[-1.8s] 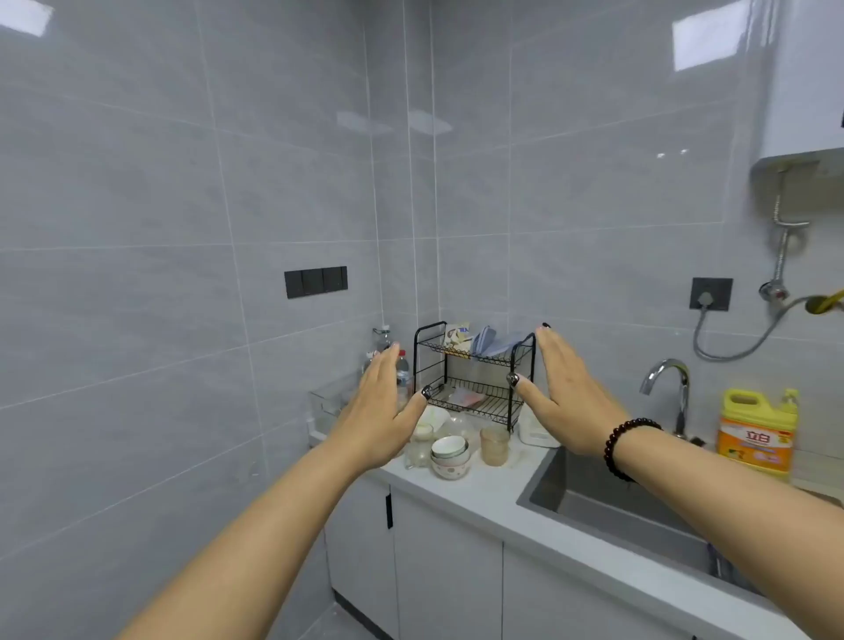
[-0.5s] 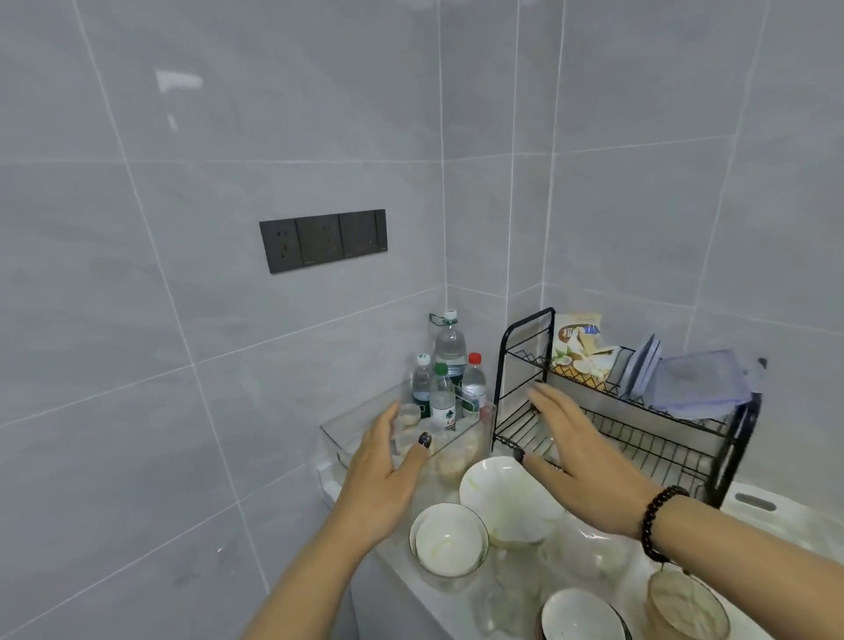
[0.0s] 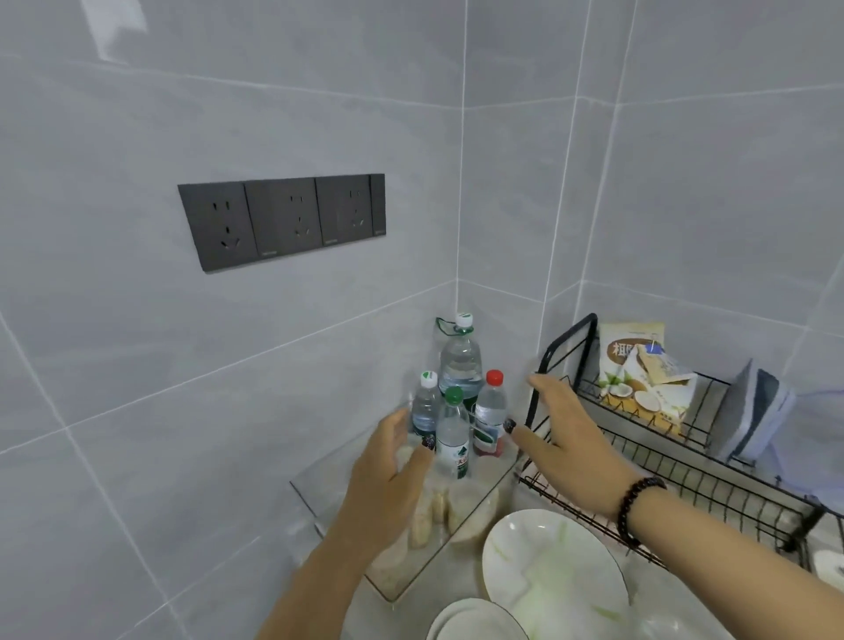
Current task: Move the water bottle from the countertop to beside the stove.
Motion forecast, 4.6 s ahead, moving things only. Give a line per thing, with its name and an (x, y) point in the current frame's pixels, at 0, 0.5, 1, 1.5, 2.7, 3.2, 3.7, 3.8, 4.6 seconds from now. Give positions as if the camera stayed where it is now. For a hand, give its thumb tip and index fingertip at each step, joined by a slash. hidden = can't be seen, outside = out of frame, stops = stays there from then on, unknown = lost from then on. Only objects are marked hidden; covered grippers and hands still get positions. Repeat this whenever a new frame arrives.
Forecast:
large water bottle with green handle: (460, 368) (460, 368) (454, 361) (454, 361) (431, 281) (434, 312) (625, 406) (673, 437) hidden
left hand: (430, 441)/(417, 402) (401, 371)/(403, 350) (407, 363)/(409, 343) (420, 369)/(419, 350) (413, 336)/(426, 333) unknown
right hand: (513, 424)/(516, 377) (451, 346)/(475, 328) (437, 356)/(467, 334) (441, 348)/(464, 334) (410, 221)/(438, 197) (434, 273)/(478, 244) (640, 345)/(674, 333) (705, 370)/(743, 367) unknown

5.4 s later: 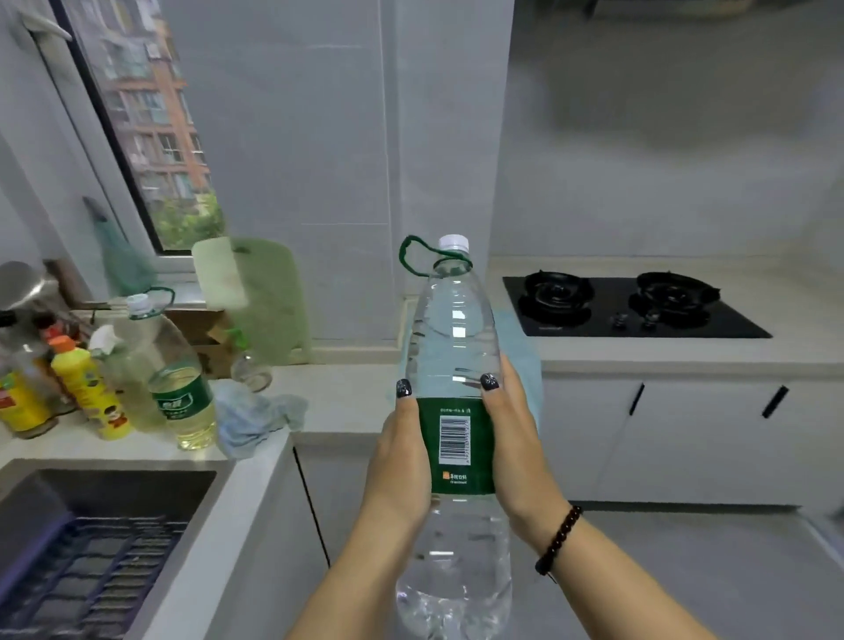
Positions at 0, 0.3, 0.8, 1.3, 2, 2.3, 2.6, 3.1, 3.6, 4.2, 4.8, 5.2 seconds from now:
large water bottle with green handle: (454, 438) (567, 347) (771, 312) (836, 291) (837, 259) outside outside outside outside outside (838, 229) (823, 226)
left hand: (410, 379)/(460, 405) (529, 307)/(562, 345) (727, 286)/(767, 309) (810, 263)/(829, 292) (813, 242)/(838, 258) outside outside (816, 263)/outside (809, 258)/(829, 257) outside/(828, 258) (827, 258)/(800, 248) (814, 255)/(789, 246)
right hand: (476, 373)/(474, 335) (585, 318)/(584, 287) (783, 287)/(779, 262) outside outside outside outside outside outside outside (837, 219)/(836, 205) (827, 212)/(827, 199)

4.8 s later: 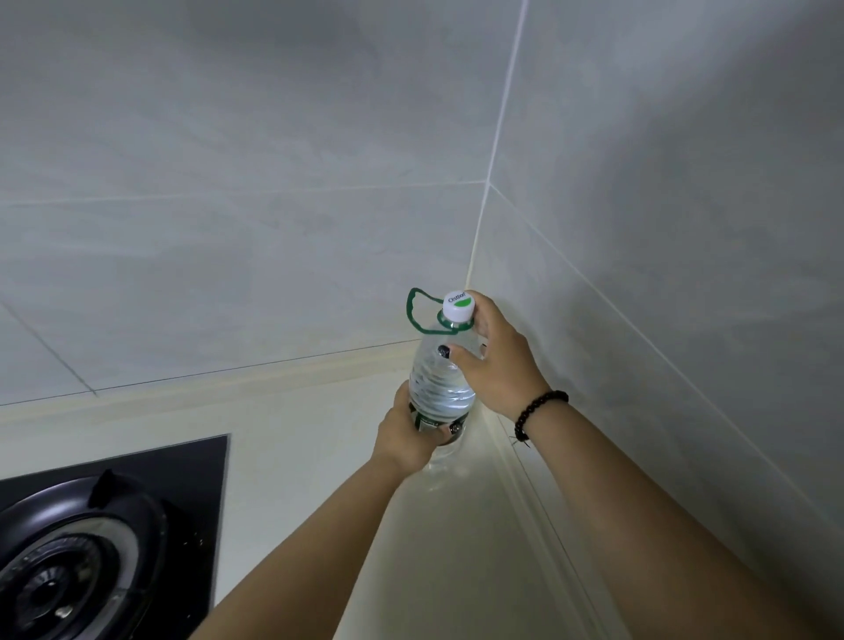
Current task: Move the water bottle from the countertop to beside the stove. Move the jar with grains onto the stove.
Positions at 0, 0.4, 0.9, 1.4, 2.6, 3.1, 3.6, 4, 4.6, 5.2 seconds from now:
large water bottle with green handle: (443, 383) (448, 336) (443, 313) (444, 317) (363, 455) hidden hidden hidden hidden hidden
left hand: (450, 426)/(419, 378) (457, 382)/(429, 342) (456, 358)/(429, 324) (438, 356)/(415, 333) outside unknown
right hand: (443, 348)/(450, 297) (454, 297)/(461, 257) (453, 275)/(465, 238) (447, 277)/(460, 241) outside unknown

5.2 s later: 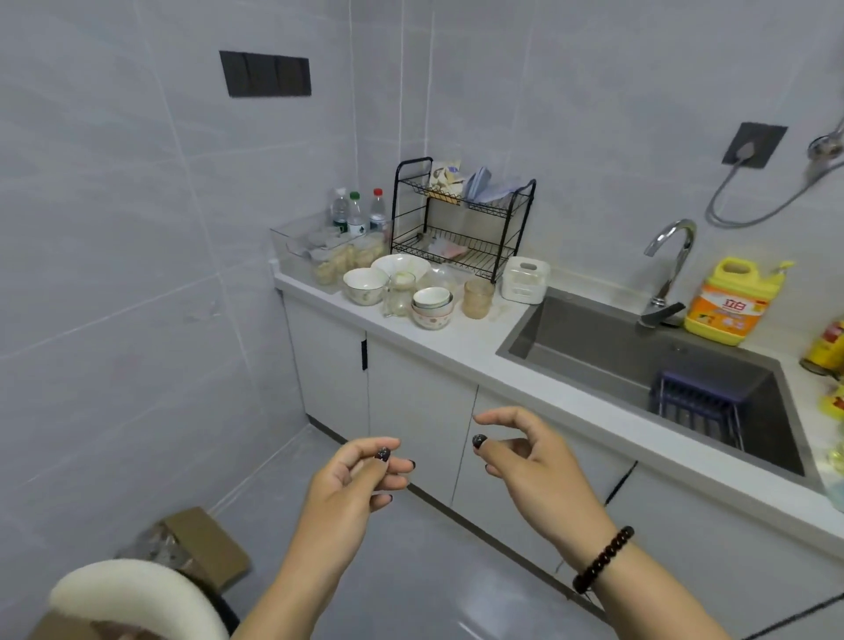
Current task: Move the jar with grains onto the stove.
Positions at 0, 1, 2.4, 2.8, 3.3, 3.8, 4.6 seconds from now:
small green-capped water bottle: (355, 216) (355, 216) (351, 215) (354, 209) (336, 164) (318, 191) (304, 200)
left hand: (379, 460)/(403, 447) (374, 255)/(385, 248) (299, 191)/(307, 187) (308, 193)/(315, 189) (324, 179)/(327, 176) (319, 174)/(328, 190) (303, 170)/(315, 198)
right hand: (478, 438)/(472, 420) (414, 248)/(412, 239) (345, 200)/(351, 198) (354, 192)/(356, 190) (337, 140)/(338, 138) (314, 153)/(313, 150) (332, 210)/(342, 201)

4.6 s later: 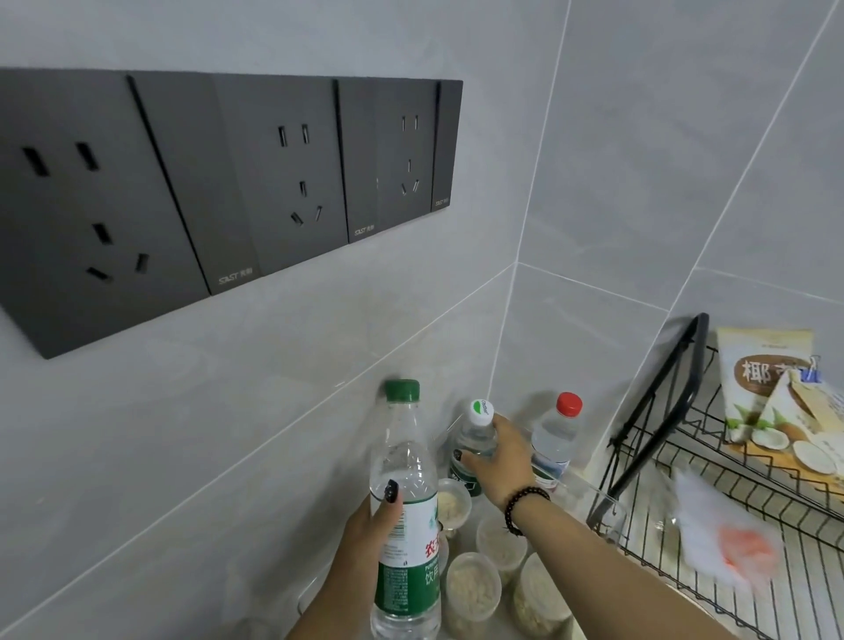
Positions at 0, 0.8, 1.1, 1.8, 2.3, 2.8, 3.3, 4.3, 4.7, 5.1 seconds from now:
small green-capped water bottle: (404, 517) (458, 543) (487, 563) outside outside hidden hidden hidden hidden hidden
small white-capped water bottle: (471, 451) (549, 412) (603, 471) outside outside outside hidden hidden hidden hidden
left hand: (427, 522)/(435, 500) (458, 476)/(472, 497) (428, 458)/(483, 477) (505, 557)/(571, 609) (468, 597)/outside outside unknown
right hand: (457, 457)/(477, 416) (565, 393)/(588, 357) (680, 402)/(631, 396) outside/(635, 600) outside unknown

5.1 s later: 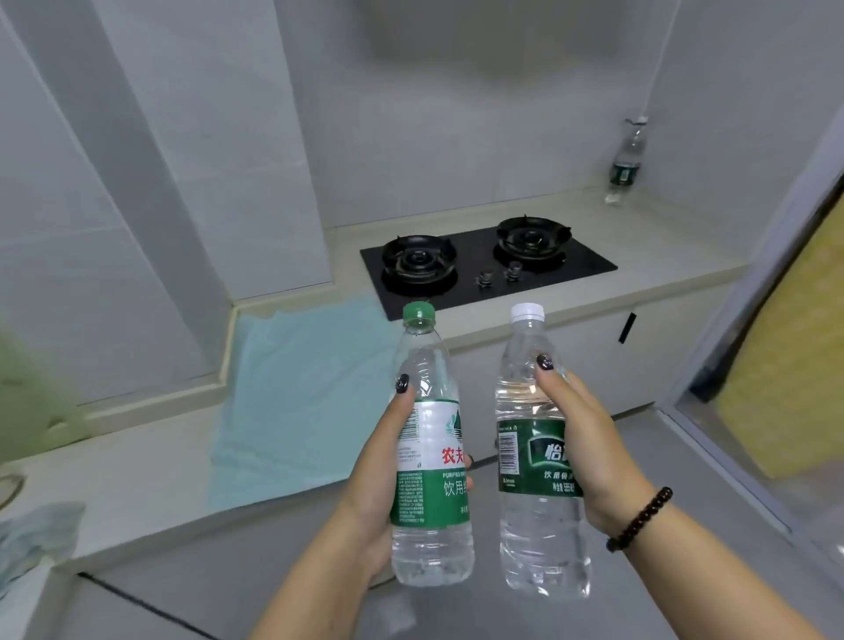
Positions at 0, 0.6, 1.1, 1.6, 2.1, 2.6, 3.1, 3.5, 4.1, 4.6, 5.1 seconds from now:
small green-capped water bottle: (429, 449) (539, 284) (581, 237) (667, 198) (663, 182) (658, 161) (644, 158) (619, 177) (611, 188) (636, 168) (662, 161)
small white-capped water bottle: (538, 453) (611, 306) (645, 256) (722, 214) (708, 198) (690, 173) (663, 170) (646, 178) (642, 177) (661, 148) (661, 148)
left hand: (423, 387)/(460, 427) (536, 248)/(560, 283) (582, 205)/(594, 238) (668, 171)/(679, 198) (664, 161)/(670, 183) (661, 142)/(665, 162) (641, 142)/(647, 156) (613, 157)/(612, 166) (605, 180)/(616, 185) (635, 155)/(638, 171) (669, 146)/(662, 163)
right hand: (535, 368)/(512, 368) (613, 248)/(594, 261) (653, 206)/(636, 223) (725, 170)/(712, 184) (711, 163)/(702, 173) (686, 151)/(686, 154) (657, 168)/(664, 159) (641, 177)/(647, 169) (636, 176)/(645, 168) (650, 133)/(651, 126) (658, 131)/(654, 129)

